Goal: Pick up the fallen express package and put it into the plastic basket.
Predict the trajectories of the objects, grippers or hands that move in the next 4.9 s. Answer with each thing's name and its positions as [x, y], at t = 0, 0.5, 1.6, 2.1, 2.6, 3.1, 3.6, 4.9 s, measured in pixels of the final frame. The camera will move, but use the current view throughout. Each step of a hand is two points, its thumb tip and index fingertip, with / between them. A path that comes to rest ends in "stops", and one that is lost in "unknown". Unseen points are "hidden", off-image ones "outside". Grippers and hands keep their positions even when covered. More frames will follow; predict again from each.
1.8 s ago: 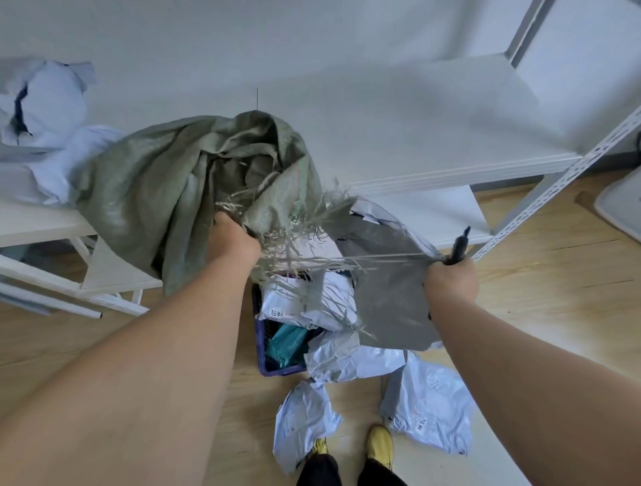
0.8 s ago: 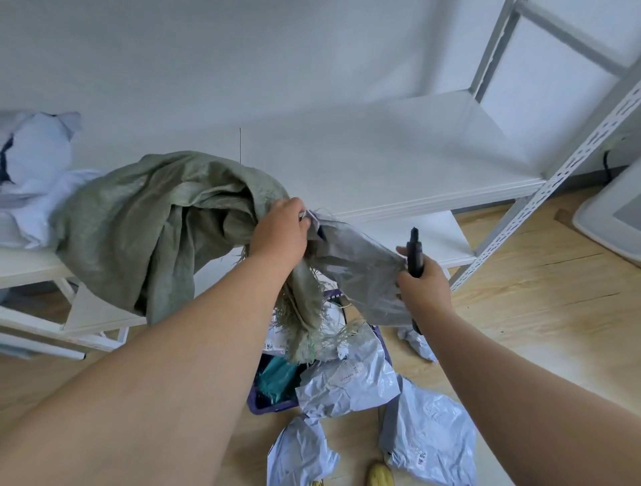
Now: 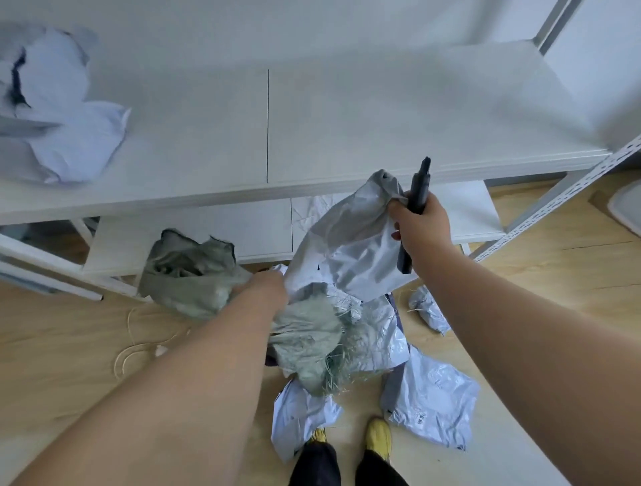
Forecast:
green woven sack: [225, 296] [266, 369] [266, 369] [266, 369] [266, 369] [266, 369] [266, 369] [245, 399]
black utility knife: [416, 205] [402, 226] [391, 284] [387, 295] [366, 279] [329, 308] [279, 379] [278, 385]
gray mailer with barcode label: [346, 246] [336, 247] [330, 299] [341, 303] [333, 306] [321, 321] stops
left hand: [284, 297]/[285, 287] [278, 244]/[278, 245] [332, 330]/[334, 315] [338, 331]/[331, 315] [341, 304]/[328, 290] [309, 325]/[298, 312] [279, 390]/[251, 417] [221, 388]/[203, 390]
right hand: [397, 202]/[401, 200] [386, 234]/[387, 226] [368, 270]/[378, 276] [385, 305]/[380, 300] [366, 285]/[365, 278] [336, 315]/[331, 302] [283, 386]/[280, 385] [280, 394]/[281, 393]

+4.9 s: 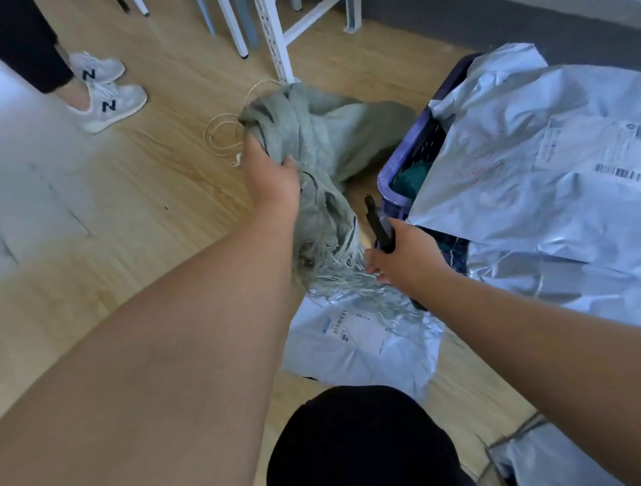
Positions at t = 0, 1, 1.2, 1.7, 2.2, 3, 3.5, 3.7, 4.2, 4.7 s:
green woven sack: [316, 180] [369, 159] stops
black utility knife: [382, 230] [398, 277] [402, 282] [408, 277] [407, 185] outside outside outside outside [627, 175]
small gray mailer: [361, 341] [330, 300] [333, 301] [331, 276] [349, 160] outside [621, 96] outside [620, 97] [557, 153]
left hand: [289, 156]/[264, 135] [363, 363]/[362, 355] [381, 365]/[379, 358] [365, 297]/[358, 268] [321, 135]/[307, 110] [321, 55]/[285, 48] [580, 108]/[537, 84] [598, 108]/[547, 73] [581, 79]/[542, 44] [577, 196]/[543, 135]
right hand: [371, 251]/[375, 248] [392, 297]/[382, 282] [397, 303]/[386, 289] [405, 298]/[390, 282] [399, 210]/[405, 204] outside outside outside outside [607, 212]/[627, 162]

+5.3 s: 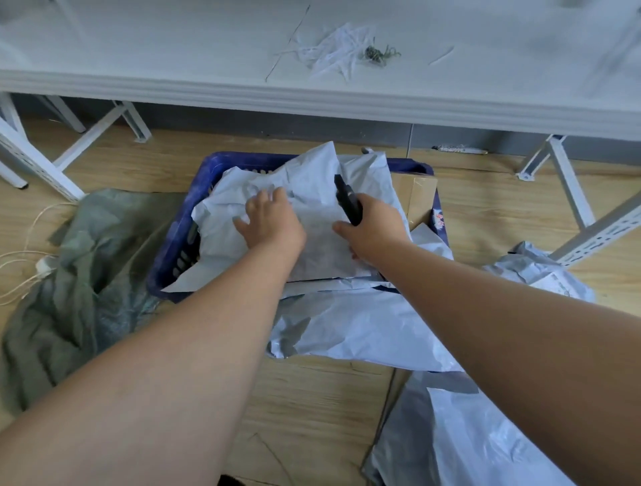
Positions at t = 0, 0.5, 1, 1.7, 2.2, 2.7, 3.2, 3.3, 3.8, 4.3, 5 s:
black utility knife: [350, 203] [551, 278] [515, 379] [607, 222] [452, 183] [369, 225] [321, 201] [324, 227] [368, 224] [512, 350] [548, 330]
small gray mailer: [295, 220] [275, 217] [275, 217] [275, 217] [275, 217] [275, 217] hidden hidden hidden hidden hidden
gray mailer with black characters: [486, 441] [486, 441] outside outside [436, 213] [309, 222] [261, 226] [258, 237] [280, 237] [327, 256] [327, 256]
plain gray mailer: [403, 436] [403, 436] [403, 436] [403, 436] [403, 436] [403, 436] [403, 436] [403, 436] [403, 436] [499, 479] [508, 379]
left hand: [289, 223]/[281, 187] [507, 274]/[510, 268] [472, 418]/[463, 380] [575, 257]/[580, 259] [335, 220]/[337, 213] [255, 218]/[255, 200] [254, 252]/[251, 271] [200, 246]/[176, 277] [278, 222]/[252, 203] [516, 415]/[511, 406] [544, 393]/[516, 346]
right hand: [336, 223]/[344, 209] [522, 269]/[526, 276] [527, 415]/[528, 407] [605, 238]/[589, 222] [435, 209]/[432, 192] [371, 255]/[371, 208] [322, 224]/[318, 199] [323, 248]/[312, 207] [357, 243]/[361, 239] [502, 379]/[505, 373] [550, 348]/[551, 344]

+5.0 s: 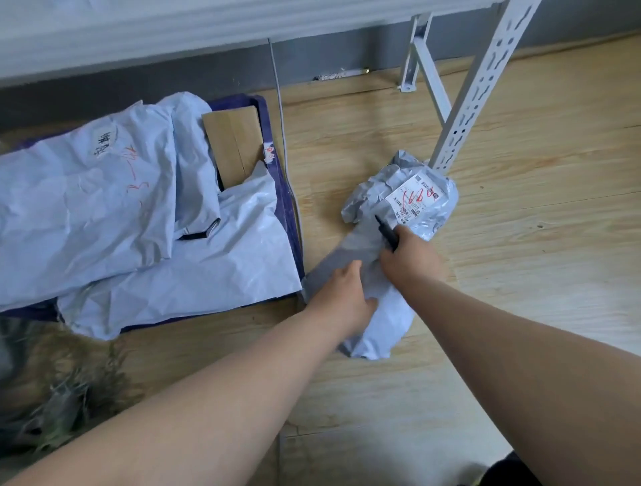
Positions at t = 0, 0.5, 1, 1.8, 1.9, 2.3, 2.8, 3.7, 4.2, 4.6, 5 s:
black utility knife: [388, 234] outside [18, 113] [100, 192] [99, 172] [335, 128] [397, 218] [418, 208] [368, 71] [153, 136] [155, 124]
plain gray mailer: [366, 291] [294, 50] [70, 188] [91, 180] [85, 185] [52, 200] stops
crumpled mailer with red writing: [406, 197] [406, 197] [406, 197] [406, 197] [406, 197] [406, 197] [413, 194] [376, 183] [319, 54] [85, 119] [134, 149]
left hand: [377, 294]/[359, 258] [234, 54]/outside outside [89, 209]/[71, 183] [77, 200]/[49, 174] [294, 181]/[296, 151] [393, 218]/[381, 199] [381, 204]/[365, 160] [272, 94]/[276, 3] outside/[36, 98] [144, 161]/[117, 109]
right hand: [392, 251]/[392, 247] outside [35, 117]/[4, 114] [103, 206]/[87, 186] [98, 186]/[86, 170] [321, 139]/[310, 128] [407, 234]/[398, 216] [397, 180]/[403, 195] [335, 39]/[341, 22] [110, 133]/[84, 131] [149, 141]/[135, 116]

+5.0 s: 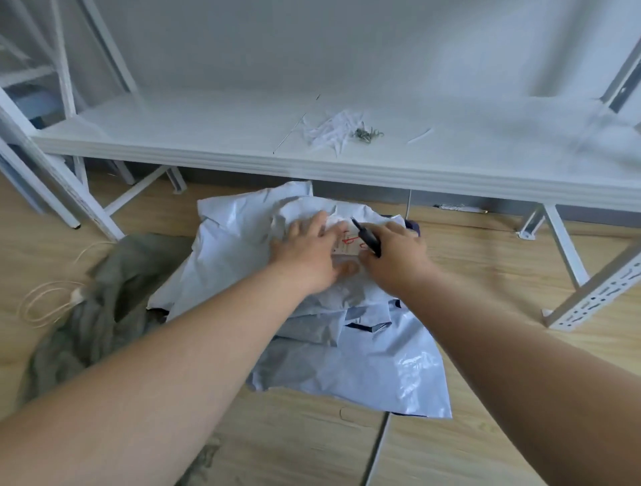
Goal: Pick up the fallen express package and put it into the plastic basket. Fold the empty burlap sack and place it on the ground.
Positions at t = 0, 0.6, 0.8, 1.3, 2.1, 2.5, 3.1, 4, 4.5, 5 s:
green woven sack: [95, 311] [95, 311] [95, 311] [95, 311] [84, 359] [134, 348] [185, 388] [118, 365] hidden hidden
black utility knife: [369, 238] [375, 269] [374, 250] [346, 247] [204, 299] [205, 287] [244, 291] [366, 377] hidden hidden
crumpled mailer with red writing: [335, 246] [338, 259] [340, 245] [325, 253] [338, 244] stops
left hand: [355, 263]/[345, 221] [355, 292]/[342, 244] [331, 252]/[318, 220] [300, 239]/[292, 223] [106, 385]/[85, 408] [130, 307]/[118, 303] [142, 377]/[136, 359] [187, 403]/[211, 439] unknown
right hand: [363, 249]/[355, 228] [367, 279]/[364, 259] [381, 260]/[376, 236] [356, 255]/[340, 230] [205, 306]/[198, 301] [205, 297]/[196, 294] [244, 301]/[232, 300] outside/[320, 455] unknown

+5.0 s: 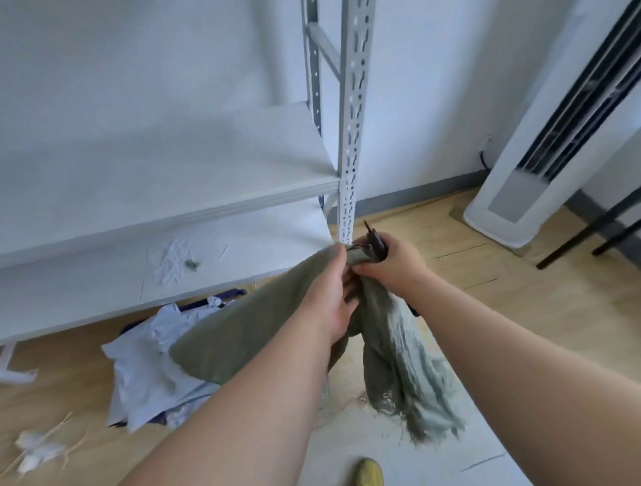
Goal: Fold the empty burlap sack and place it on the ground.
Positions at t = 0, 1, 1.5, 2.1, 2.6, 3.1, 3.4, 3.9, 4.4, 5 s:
green woven sack: [320, 301] [406, 233] [395, 248] [382, 304] [360, 292] [344, 254] [356, 234] [375, 259] [395, 272] [376, 275]
black utility knife: [379, 248] [452, 216] [459, 225] [444, 242] [435, 234] [397, 214] [438, 166] [469, 257] [472, 201] [399, 210]
left hand: [344, 242]/[369, 251] [433, 248]/[445, 228] [374, 229]/[378, 217] [386, 247]/[420, 248] [347, 223]/[363, 218] [288, 161]/[310, 156] [275, 141]/[272, 133] [392, 208]/[378, 186] [402, 262]/[377, 220] [357, 216]/[371, 184]
right hand: [351, 266]/[354, 244] [420, 201]/[429, 192] [435, 193]/[436, 203] [429, 263]/[444, 268] [408, 220]/[404, 214] [409, 229]/[403, 226] [461, 185]/[458, 185] [446, 197]/[446, 207] [464, 169]/[469, 173] [364, 198]/[383, 170]

